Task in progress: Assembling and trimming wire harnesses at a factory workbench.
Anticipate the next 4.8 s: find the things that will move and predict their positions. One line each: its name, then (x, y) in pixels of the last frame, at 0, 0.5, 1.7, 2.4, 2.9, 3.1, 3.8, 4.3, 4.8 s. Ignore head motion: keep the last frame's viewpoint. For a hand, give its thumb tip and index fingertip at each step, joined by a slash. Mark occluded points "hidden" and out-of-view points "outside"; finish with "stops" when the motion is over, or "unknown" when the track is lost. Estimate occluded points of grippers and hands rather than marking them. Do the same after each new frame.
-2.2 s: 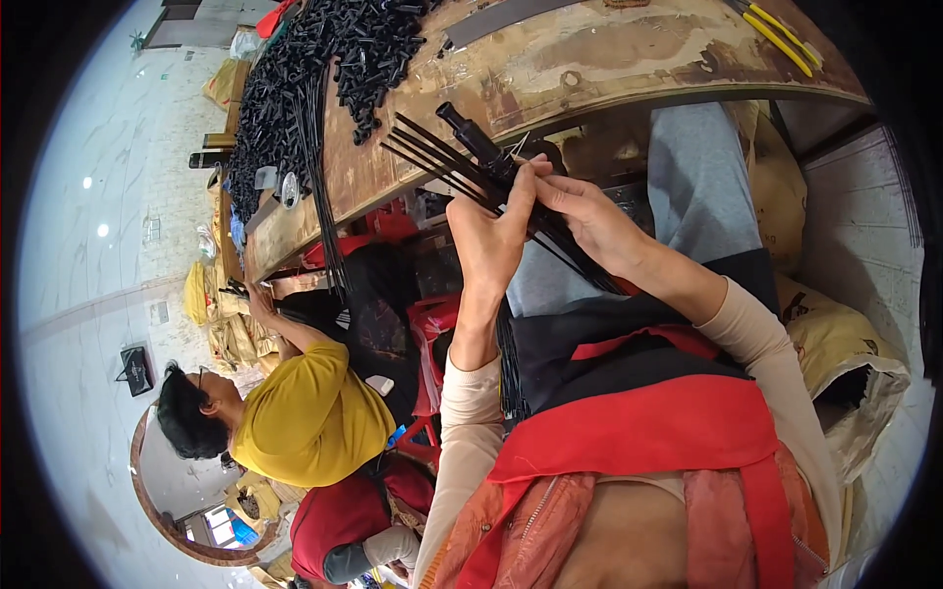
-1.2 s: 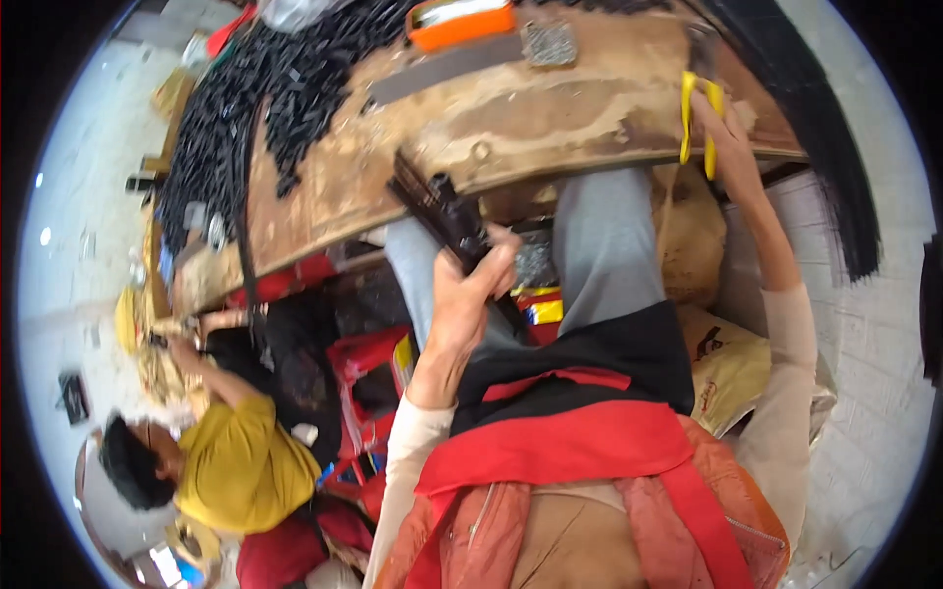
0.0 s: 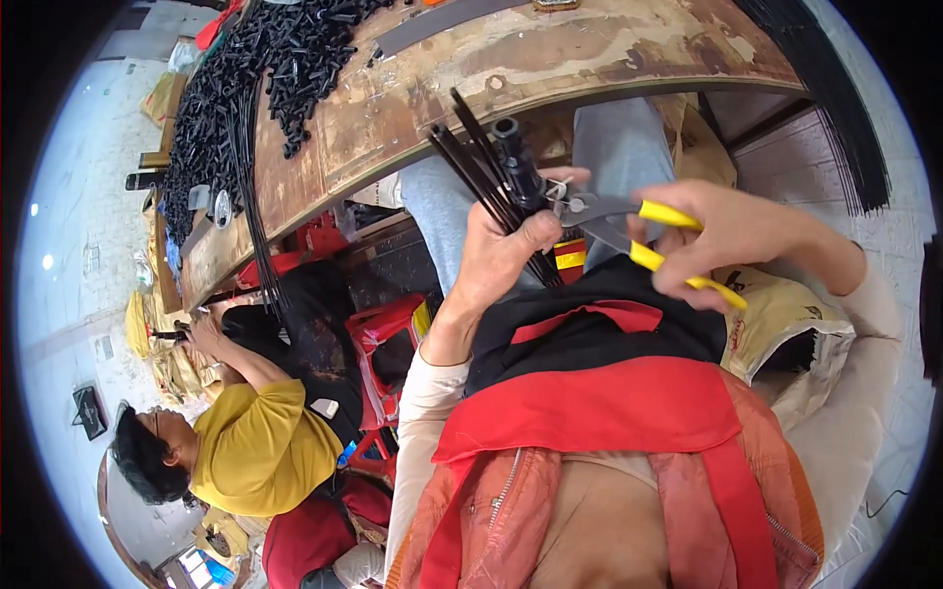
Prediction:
black umbrella rib bundle with plastic runner: (516, 191) (517, 188) (496, 180) (487, 169) (482, 170) (487, 170) (494, 172) (494, 160) (495, 168)
yellow-handled cutting pliers: (626, 228) (630, 224) (601, 199) (590, 183) (587, 155) (595, 155) stops
left hand: (565, 214)/(574, 175) (553, 204)/(571, 169) (532, 196)/(533, 212) (526, 180)/(527, 185) (519, 177)/(520, 184) (527, 173)/(526, 187) (535, 187)/(527, 197) (536, 166)/(527, 155) (534, 167)/(538, 134)
right hand: (664, 263)/(659, 236) (664, 270)/(658, 246) (607, 223)/(641, 237) (602, 211)/(632, 210) (642, 169)/(577, 121) (652, 163)/(588, 113) (644, 184)/(588, 126) (632, 187)/(610, 139) (629, 191)/(610, 129)

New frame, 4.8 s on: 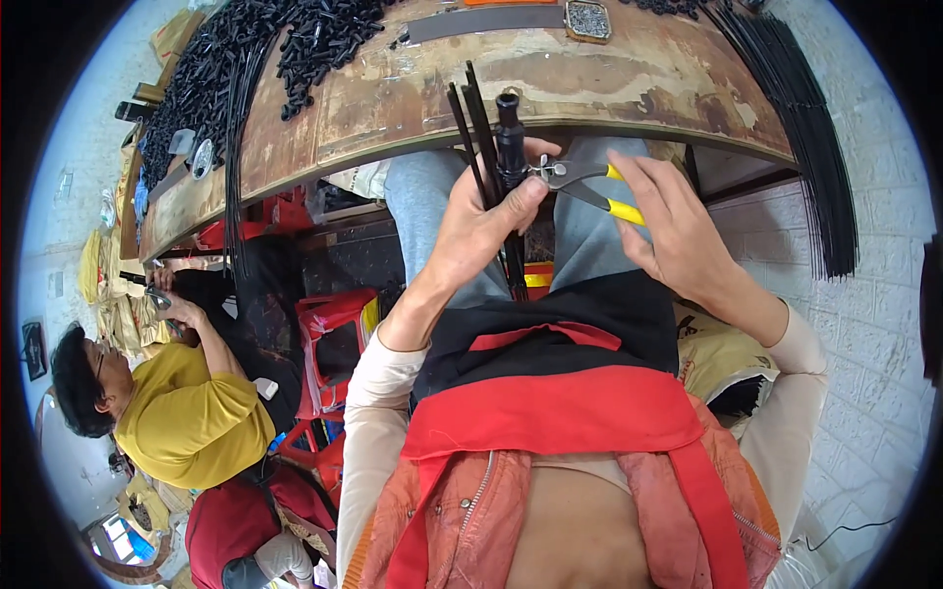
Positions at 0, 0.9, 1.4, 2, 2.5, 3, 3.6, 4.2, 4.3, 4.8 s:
black umbrella rib bundle with plastic runner: (504, 174) (493, 170) (494, 178) (477, 189) (488, 134) (491, 153) (465, 176) (484, 174) stops
yellow-handled cutting pliers: (601, 188) (583, 203) (576, 220) (588, 229) (592, 23) outside (617, 24) (565, 135) (567, 135) (561, 130)
left hand: (545, 181)/(550, 152) (463, 132)/(542, 165) (460, 143)/(521, 180) (458, 181)/(511, 192) (488, 127)/(527, 128) (497, 144)/(535, 144) (466, 165)/(510, 160) (464, 160)/(529, 143) stops
right hand: (621, 221)/(620, 163) (597, 257)/(584, 226) (578, 232)/(572, 241) (585, 251)/(612, 280) (614, 25)/(608, 19) (594, 5)/(600, 12) (580, 31)/(575, 39) (525, 168)/(508, 161) stops

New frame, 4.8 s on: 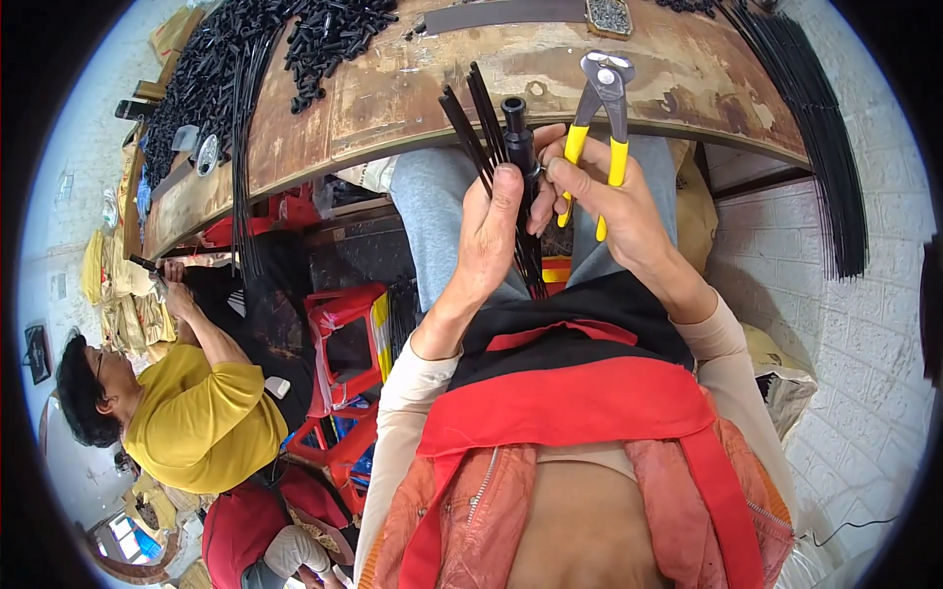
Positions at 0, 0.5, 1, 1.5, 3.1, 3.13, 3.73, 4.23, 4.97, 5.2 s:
black umbrella rib bundle with plastic runner: (514, 174) (492, 166) (528, 172) (534, 163) (537, 166) (535, 163) (341, 178) (672, 164) (555, 210) (561, 216)
yellow-handled cutting pliers: (600, 131) (606, 176) (625, 217) (669, 214) (633, 191) (630, 189) (628, 59) stops
left hand: (502, 163)/(555, 138) (471, 139)/(549, 132) (506, 160)/(567, 184) (515, 147)/(580, 155) (514, 146)/(573, 179) (508, 142)/(570, 175) (183, 199)/(220, 138) (485, 180)/(532, 173) (547, 190)/(540, 179) (563, 192)/(542, 184)
right hand: (559, 163)/(535, 158) (600, 201)/(601, 203) (632, 235)/(615, 230) (630, 216)/(624, 223) (635, 214)/(634, 195) (630, 210)/(630, 189) (575, 277)/(552, 258) (812, 182)/(816, 129) (552, 196)/(556, 170) (564, 189)/(589, 173)

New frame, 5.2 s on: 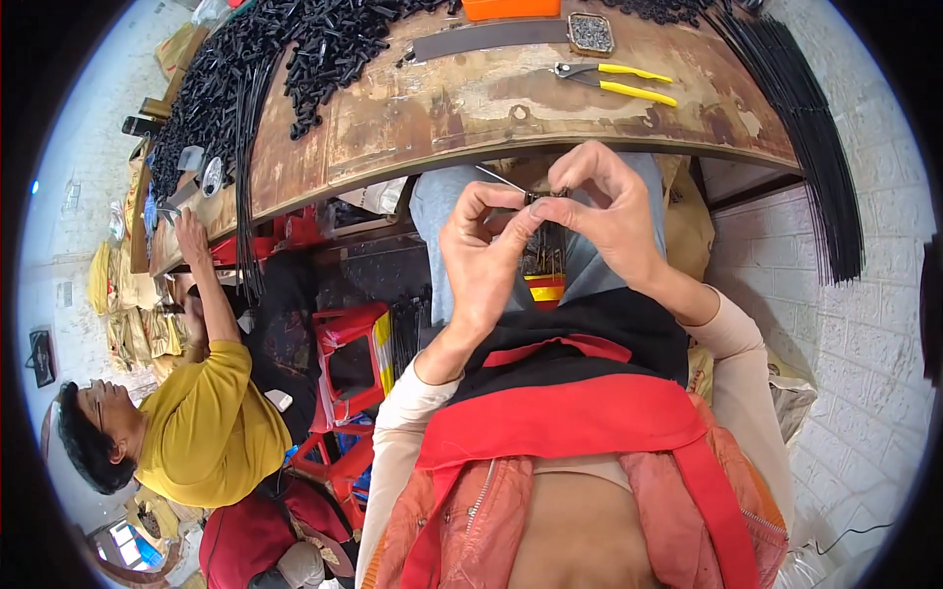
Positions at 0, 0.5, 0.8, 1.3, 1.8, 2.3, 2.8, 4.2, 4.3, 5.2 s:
black umbrella rib bundle with plastic runner: (541, 236) (550, 224) (543, 209) (542, 192) (556, 205) (556, 229) (554, 245) (591, 249) (592, 247) (537, 196)
small black plastic notched cap: hidden hidden hidden (622, 16) (582, 85) (585, 155) (583, 169) (622, 182) (622, 181) (513, 113)
left hand: (542, 212)/(522, 206) (542, 214)/(541, 194) (535, 199)/(536, 185) (539, 186)/(535, 173) (565, 191)/(567, 167) (571, 198)/(579, 173) (569, 209)/(576, 182) (606, 209)/(605, 192) (605, 209)/(606, 192) (540, 154)/(504, 105)
right hand: (541, 210)/(566, 192) (557, 198)/(574, 179) (586, 135)/(581, 133) (630, 18)/(629, 14) (601, 78)/(591, 67) (601, 155)/(591, 143) (605, 164)/(598, 154) (643, 213)/(644, 182) (641, 210)/(640, 178) (544, 211)/(535, 193)

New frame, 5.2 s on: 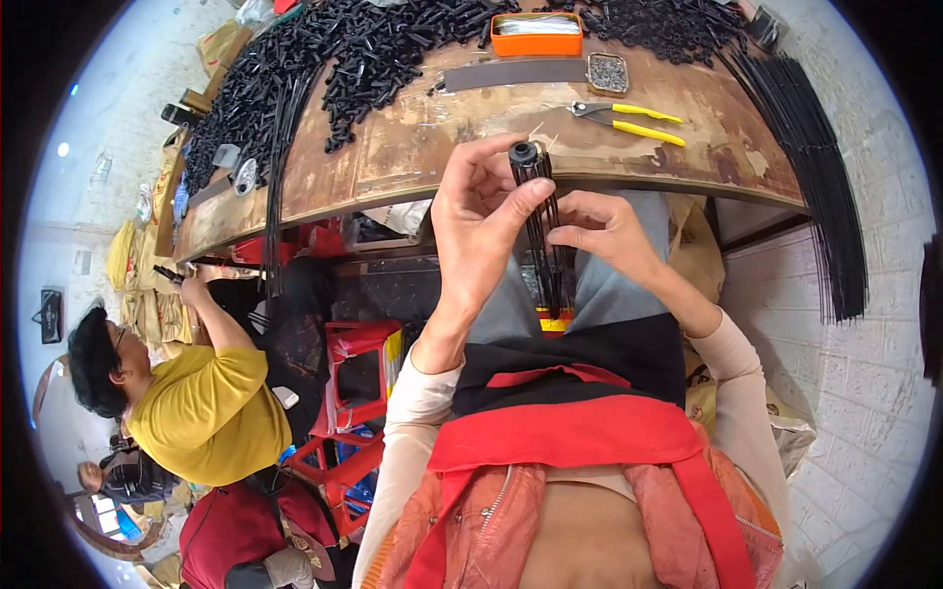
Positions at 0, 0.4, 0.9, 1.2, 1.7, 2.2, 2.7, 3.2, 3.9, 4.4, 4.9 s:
black umbrella rib bundle with plastic runner: (542, 228) (516, 225) (508, 244) (496, 225) (501, 227) (509, 266) (498, 284) (510, 289) (493, 286) stops
yellow-handled cutting pliers: (622, 118) (622, 118) (622, 118) (622, 118) (631, 113) (567, 194) (571, 226) (595, 253) (583, 276) (570, 287) (569, 250)
small black plastic notched cap: (523, 152) (496, 156) (474, 161) (459, 154) (463, 166) (483, 208) (479, 225) (495, 240) (479, 238) (478, 237) (479, 225)
left hand: (544, 189)/(516, 143) (515, 181)/(505, 145) (495, 170)/(493, 138) (477, 160)/(480, 139) (492, 162)/(488, 182) (519, 218)/(515, 170) (511, 237)/(518, 188) (531, 265)/(546, 219) (506, 253)/(533, 217) (502, 263)/(529, 217) (503, 239)/(517, 217)
right hand: (549, 243)/(543, 226) (517, 241)/(521, 236) (510, 236)/(521, 235) (612, 179)/(616, 168) (640, 141)/(642, 137) (597, 208)/(544, 161) (600, 221)/(563, 178) (599, 298)/(599, 237) (599, 311)/(589, 269) (614, 348)/(577, 308) (581, 271)/(584, 257)

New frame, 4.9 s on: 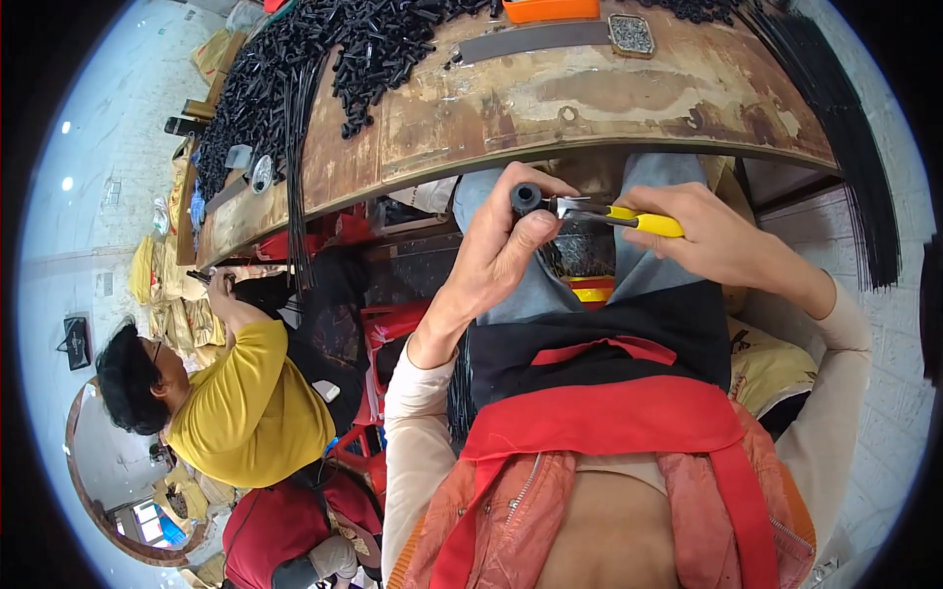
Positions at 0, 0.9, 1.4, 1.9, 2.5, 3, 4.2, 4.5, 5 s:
black umbrella rib bundle with plastic runner: (548, 253) (521, 191) (540, 198) (539, 227) (563, 267) (574, 267) (552, 253) (551, 246) (560, 237)
yellow-handled cutting pliers: (619, 216) (621, 43) (621, 15) (623, 46) (670, 191) (685, 211) (637, 233) (634, 234) (658, 216)
small black plastic notched cap: (525, 196) (493, 157) (524, 156) (527, 172) (560, 199) (577, 196) (548, 188) (544, 189) (554, 180)
left hand: (552, 209)/(563, 185) (492, 160)/(518, 131) (532, 156)/(554, 142) (520, 176)/(542, 134) (546, 203)/(594, 168) (567, 205)/(606, 176) (539, 195)/(578, 204) (530, 191)/(570, 205) (546, 182)/(585, 197)
right hand: (632, 239)/(632, 223) (649, 65)/(633, 43) (634, 37)/(634, 28) (605, 66)/(597, 71) (613, 211)/(610, 199) (617, 213)/(615, 199) (648, 238)/(646, 254) (641, 251)/(645, 265) (656, 235)/(652, 224)

